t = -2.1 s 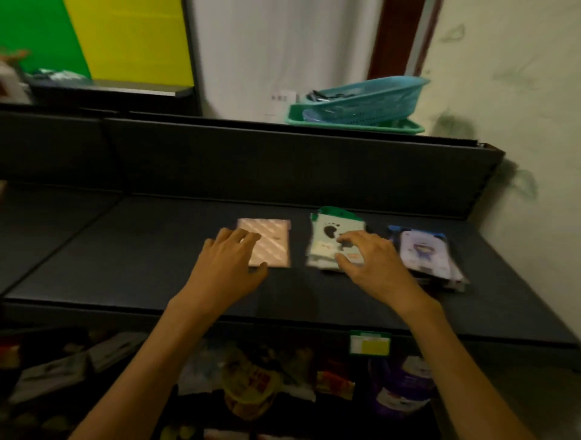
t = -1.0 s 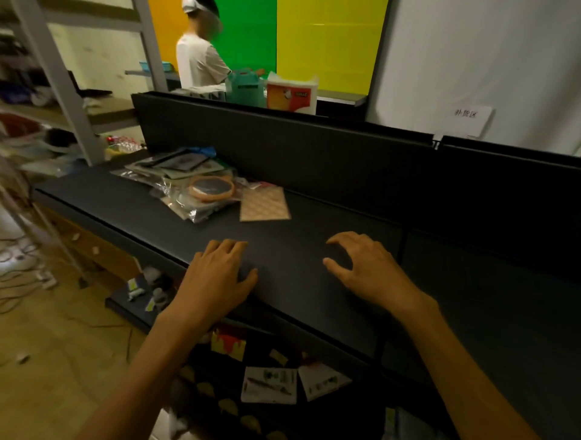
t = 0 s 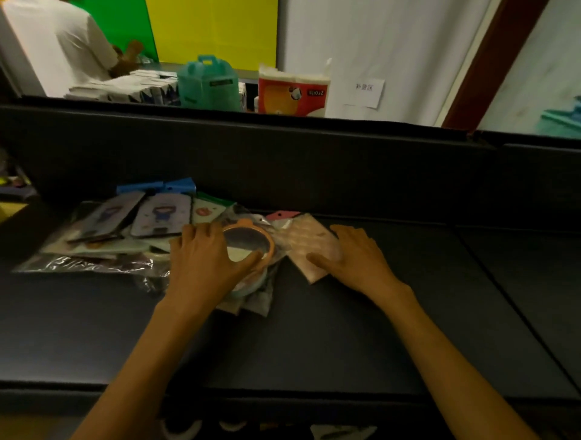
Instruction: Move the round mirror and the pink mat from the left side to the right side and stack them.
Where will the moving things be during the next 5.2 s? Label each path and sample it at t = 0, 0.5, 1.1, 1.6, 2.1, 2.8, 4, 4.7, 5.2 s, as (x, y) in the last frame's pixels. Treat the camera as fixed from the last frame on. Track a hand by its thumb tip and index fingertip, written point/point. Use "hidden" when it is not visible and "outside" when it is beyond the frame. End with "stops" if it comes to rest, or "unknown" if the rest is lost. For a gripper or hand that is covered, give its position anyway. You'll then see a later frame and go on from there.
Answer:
orange bear-ear round mirror: (248, 243) (254, 247) (263, 240) (279, 234) (412, 274) outside outside outside outside
pink quilted mat: (306, 243) (329, 252) (349, 254) (373, 249) (531, 303) outside outside outside outside
left hand: (261, 253)/(222, 224) (270, 264)/(236, 217) (269, 266)/(241, 200) (276, 253)/(246, 194) (405, 289)/(389, 223) outside outside outside/(573, 249) outside
right hand: (309, 255)/(329, 227) (323, 269)/(360, 239) (350, 265)/(377, 237) (388, 260)/(402, 238) (572, 327)/outside outside outside outside outside

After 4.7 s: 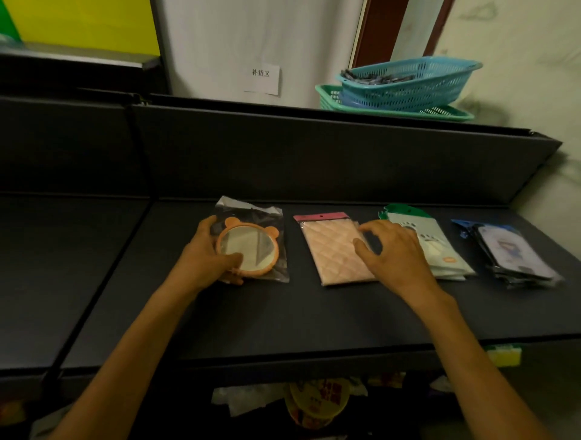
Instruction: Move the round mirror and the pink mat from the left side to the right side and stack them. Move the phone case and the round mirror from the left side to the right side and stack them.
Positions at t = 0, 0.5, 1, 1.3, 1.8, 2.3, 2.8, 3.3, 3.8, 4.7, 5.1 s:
left hand: (241, 260)/(219, 213) (237, 263)/(225, 228) (122, 288)/(114, 245) outside outside outside outside outside outside outside outside
right hand: (356, 240)/(359, 226) (328, 256)/(328, 240) (221, 279)/(223, 259) (65, 313)/(84, 286) outside outside outside outside outside outside outside

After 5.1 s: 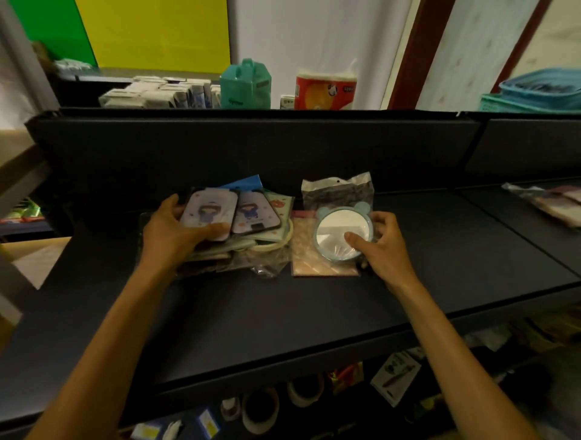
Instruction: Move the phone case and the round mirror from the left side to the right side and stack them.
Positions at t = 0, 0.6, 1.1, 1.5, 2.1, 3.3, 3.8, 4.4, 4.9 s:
blue bear-ear round mirror: (343, 233) (388, 232) (576, 267) outside outside outside outside (565, 207) (568, 207)
cartoon phone case with blue header: (209, 213) (264, 205) (478, 245) outside outside outside outside outside outside
left hand: (221, 224)/(175, 191) (264, 219)/(245, 184) (463, 255)/(451, 219) (578, 255)/(564, 218) outside outside outside/(572, 172) (568, 194)/(555, 170) outside
right hand: (345, 234)/(367, 214) (405, 233)/(419, 215) outside outside outside outside outside outside outside

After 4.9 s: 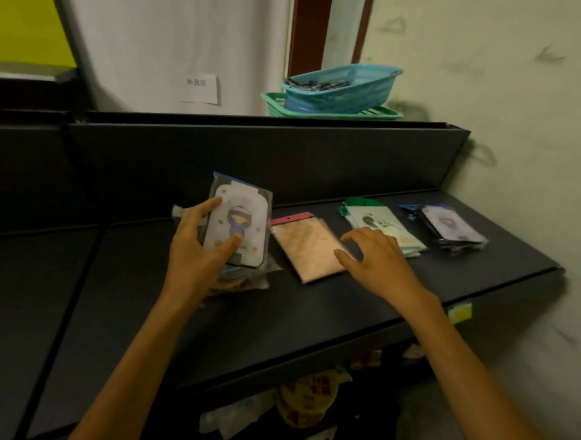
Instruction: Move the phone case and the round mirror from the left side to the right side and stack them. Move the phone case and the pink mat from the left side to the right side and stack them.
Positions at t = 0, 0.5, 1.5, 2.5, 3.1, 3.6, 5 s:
cartoon phone case with blue header: (239, 221) (397, 214) (455, 216) (443, 221) stops
left hand: (238, 236)/(219, 198) (394, 224)/(379, 194) (457, 218)/(433, 198) (227, 326)/(192, 283) outside outside outside
right hand: (336, 250)/(341, 237) (468, 241)/(465, 229) (496, 223)/(491, 214) (287, 282)/(282, 262) outside outside outside

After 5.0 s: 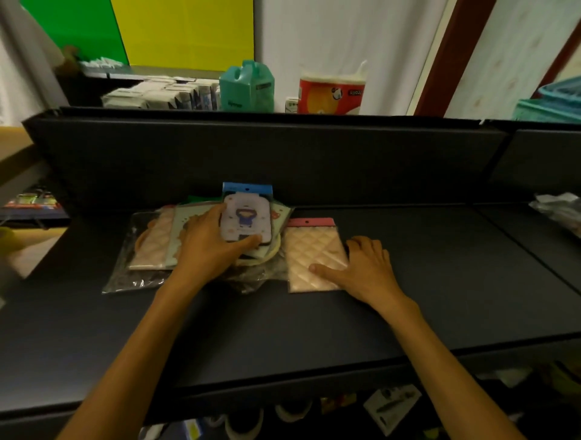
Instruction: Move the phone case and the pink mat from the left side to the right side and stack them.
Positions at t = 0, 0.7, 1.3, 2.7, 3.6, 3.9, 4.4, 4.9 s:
cartoon phone case with blue header: (246, 216) (245, 204) (243, 201) (469, 253) outside outside outside outside
pink quilted mat: (314, 255) (320, 254) (321, 253) outside outside outside outside outside
left hand: (261, 236)/(228, 203) (250, 235)/(227, 189) (248, 234)/(222, 190) (482, 282)/(463, 229) outside outside outside outside
right hand: (311, 267)/(343, 242) (318, 265)/(349, 253) (315, 267)/(358, 253) outside outside outside outside outside

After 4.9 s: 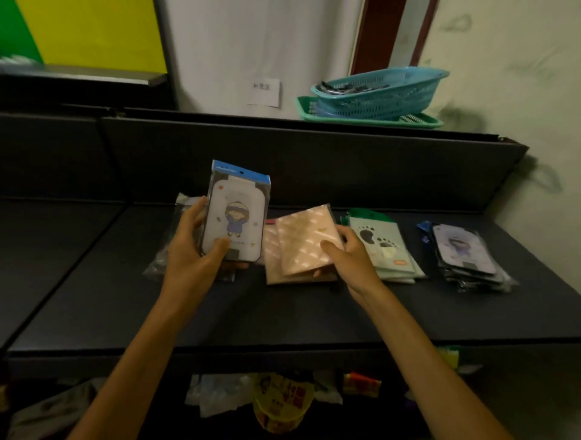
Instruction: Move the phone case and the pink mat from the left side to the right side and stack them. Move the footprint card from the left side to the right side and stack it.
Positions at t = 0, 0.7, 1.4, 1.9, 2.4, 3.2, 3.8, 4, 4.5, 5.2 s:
cartoon phone case with blue header: (236, 215) (278, 224) (437, 230) (454, 236) (451, 240) (451, 240) hidden hidden hidden hidden
left hand: (229, 237)/(210, 197) (266, 246)/(251, 204) (453, 246)/(432, 209) (480, 241)/(463, 217) (422, 251)/(405, 222) (126, 318)/(113, 276) outside outside outside outside
right hand: (322, 241)/(329, 224) (372, 256)/(377, 241) (534, 265)/(531, 251) (552, 253)/(547, 242) (497, 250)/(491, 237) (215, 290)/(221, 268) outside outside outside outside

